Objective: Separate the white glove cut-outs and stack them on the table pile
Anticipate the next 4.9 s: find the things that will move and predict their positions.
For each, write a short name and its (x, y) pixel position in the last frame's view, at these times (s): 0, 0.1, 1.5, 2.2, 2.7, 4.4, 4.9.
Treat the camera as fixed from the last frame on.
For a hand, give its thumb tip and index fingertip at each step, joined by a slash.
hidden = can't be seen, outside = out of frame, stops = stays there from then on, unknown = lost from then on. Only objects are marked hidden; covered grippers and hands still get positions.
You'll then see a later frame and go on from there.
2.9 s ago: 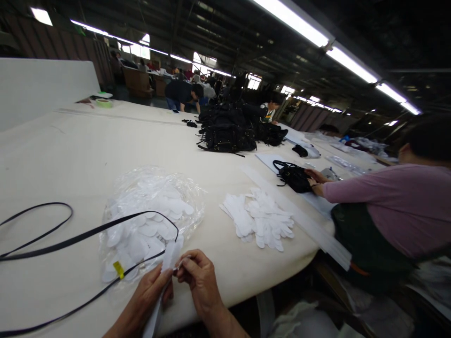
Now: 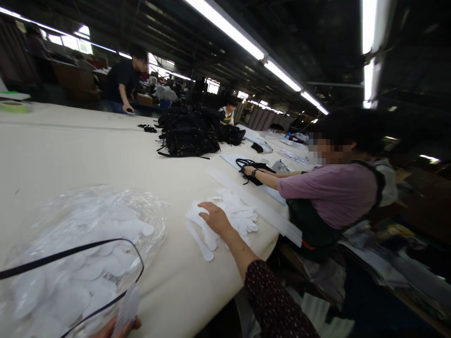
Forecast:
thin stack of white cut-outs: hidden (126, 322) outside outside outside hidden hidden
right hand: (201, 216)/(197, 207) (196, 242)/(191, 232) (132, 291)/(129, 287) (122, 295)/(119, 299) (126, 298)/(133, 293) unknown

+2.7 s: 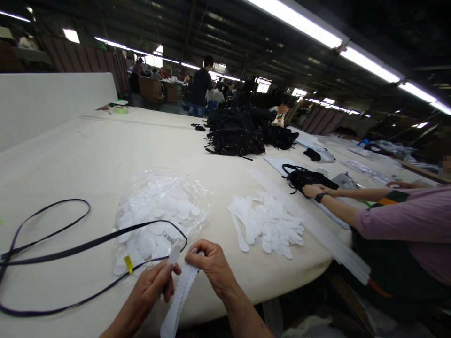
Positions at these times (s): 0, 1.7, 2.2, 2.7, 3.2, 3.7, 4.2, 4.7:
thin stack of white cut-outs: (171, 282) hidden hidden hidden (166, 279) (175, 291) (182, 269) (240, 224)

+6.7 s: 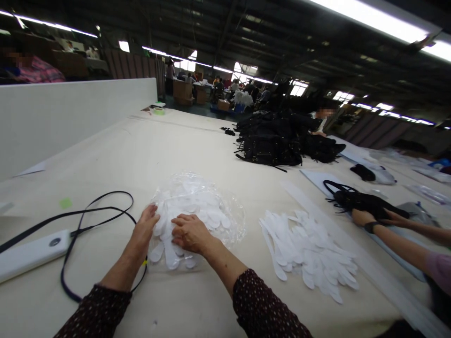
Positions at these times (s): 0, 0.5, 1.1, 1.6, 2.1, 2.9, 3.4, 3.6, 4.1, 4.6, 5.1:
thick bunch of white cut-outs: hidden hidden hidden hidden (180, 221) (190, 226) (186, 240) (178, 237) (180, 236) (180, 235) (175, 235)
left hand: (160, 212)/(157, 203) (166, 213)/(163, 205) (164, 214)/(161, 206) (163, 223)/(160, 217) (161, 220)/(160, 214) (173, 222)/(172, 217) (182, 217)/(185, 211) (174, 216)/(174, 207) (176, 219)/(179, 215) (179, 221)/(183, 215) (179, 223)/(181, 220)
right hand: (175, 238)/(176, 234) (181, 235)/(177, 233) (175, 232)/(174, 225) (172, 230)/(179, 225) (184, 224)/(181, 213) (195, 217)/(191, 208) (179, 228)/(180, 226) (179, 228)/(180, 220) (196, 217)/(195, 211) (199, 219)/(199, 212) (187, 214)/(185, 208)

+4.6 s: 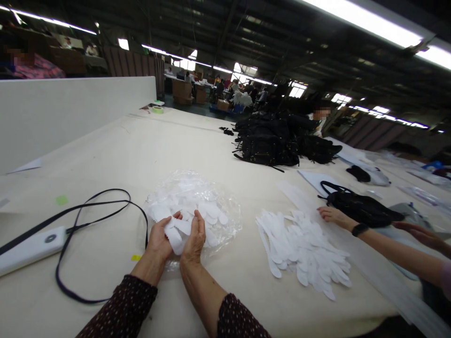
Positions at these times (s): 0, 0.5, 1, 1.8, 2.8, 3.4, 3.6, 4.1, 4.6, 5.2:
thick bunch of white cut-outs: (177, 232) (172, 232) (168, 235) (172, 238) (172, 236) (172, 239) (171, 239) (179, 240) stops
left hand: (176, 218)/(180, 213) (175, 220)/(178, 218) (178, 227)/(177, 233) (183, 235)/(181, 245) (180, 226)/(181, 241) (176, 220)/(183, 220) (175, 221)/(184, 220) (181, 222)/(185, 218) (179, 222)/(184, 217) (176, 220)/(179, 216)
right hand: (195, 216)/(195, 210) (184, 211)/(181, 205) (171, 201)/(174, 194) (182, 197)/(183, 199) (188, 216)/(188, 225) (185, 233)/(181, 227) (179, 237)/(177, 234) (185, 214)/(185, 221) (187, 219)/(185, 218) (190, 241)/(189, 235)

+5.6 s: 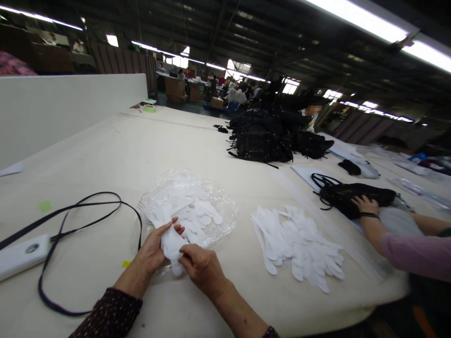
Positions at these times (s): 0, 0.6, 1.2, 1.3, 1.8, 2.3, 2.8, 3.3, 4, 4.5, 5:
thick bunch of white cut-outs: (173, 245) (169, 239) (170, 245) (170, 245) (169, 239) (172, 245) (166, 245) (167, 244) (168, 247) (167, 251) (146, 234)
left hand: (173, 224)/(176, 218) (173, 225)/(176, 220) (174, 225)/(178, 221) (175, 225)/(179, 222) (181, 231)/(180, 231) (190, 238)/(185, 247) (180, 233)/(179, 242) (180, 237)/(180, 242) (177, 232)/(180, 232) (174, 231)/(179, 233) (159, 229)/(159, 227)
right hand: (182, 259)/(178, 253) (173, 279)/(170, 276) (172, 282)/(166, 273) (173, 279)/(166, 268) (185, 237)/(182, 239) (167, 218)/(163, 229) (171, 220)/(171, 232) (189, 224)/(182, 213) (188, 225)/(180, 225) (181, 232)/(174, 213) (192, 219)/(189, 212)

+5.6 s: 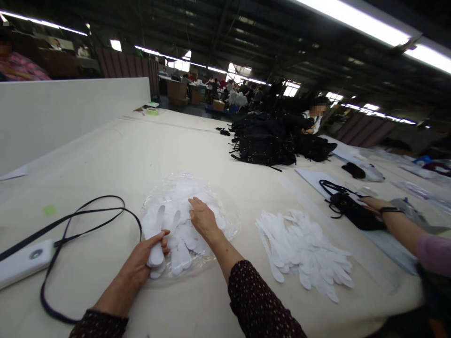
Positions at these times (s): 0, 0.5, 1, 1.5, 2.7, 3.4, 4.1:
thick bunch of white cut-outs: (155, 243) (154, 242) (154, 242) (157, 241) (167, 239) (165, 246) (166, 254)
small clump of white cut-outs: hidden (186, 202) (192, 194) (182, 208) (176, 238) (179, 241) (182, 231)
left hand: (167, 233)/(168, 231) (167, 233)/(169, 231) (166, 233)/(168, 232) (169, 232)/(170, 231) (170, 227)/(178, 220) (164, 225)/(165, 224) (173, 230)/(175, 232)
right hand: (192, 211)/(189, 200) (185, 211)/(182, 197) (194, 199)/(195, 192) (187, 211)/(188, 212) (177, 237)/(171, 219) (192, 239)/(179, 229) (184, 229)/(181, 228)

